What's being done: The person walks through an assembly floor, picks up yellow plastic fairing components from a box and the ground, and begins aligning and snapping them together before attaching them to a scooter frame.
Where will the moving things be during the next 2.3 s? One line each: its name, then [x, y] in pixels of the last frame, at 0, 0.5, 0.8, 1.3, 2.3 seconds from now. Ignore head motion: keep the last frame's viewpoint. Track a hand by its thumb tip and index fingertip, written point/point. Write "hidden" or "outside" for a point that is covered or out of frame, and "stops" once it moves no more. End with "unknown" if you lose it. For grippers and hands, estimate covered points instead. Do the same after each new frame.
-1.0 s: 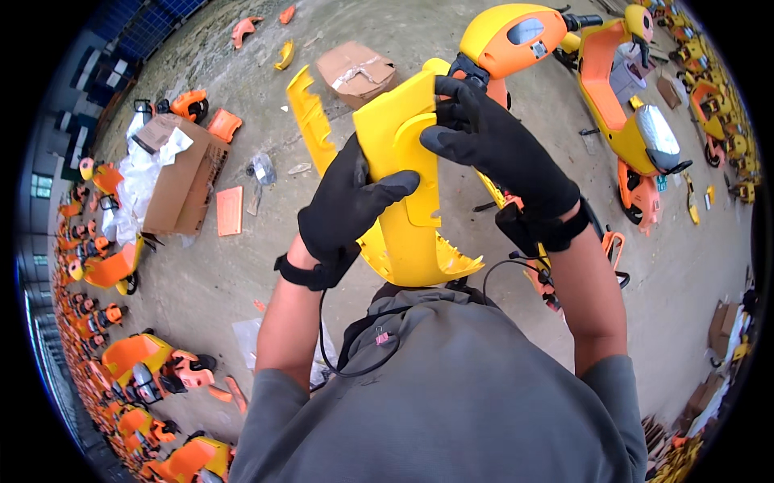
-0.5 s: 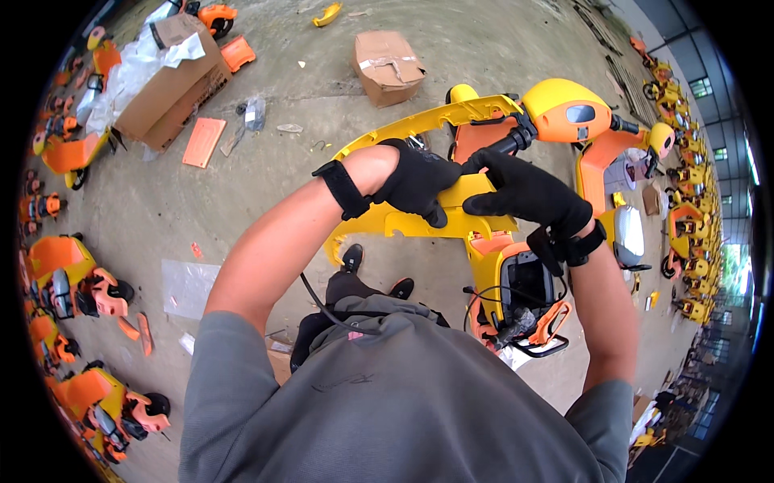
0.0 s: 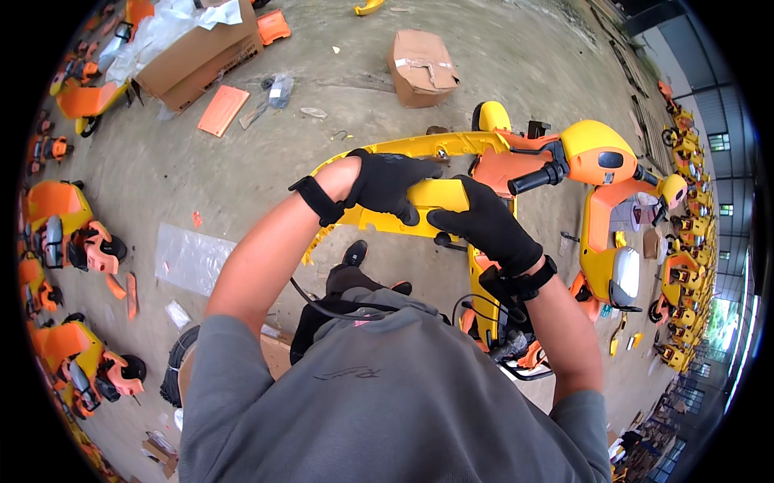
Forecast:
yellow curved plastic fairing: [399, 184] [343, 155] [315, 98] [350, 79] [493, 193]
left hand: [411, 218]/[437, 173] [328, 201]/[361, 187] [306, 74]/[361, 55] [406, 112]/[413, 93] [513, 248]/[521, 220]
right hand: [436, 217]/[435, 197] [450, 183]/[445, 167] [455, 219]/[450, 194] [430, 240]/[445, 205] [450, 344]/[479, 318]

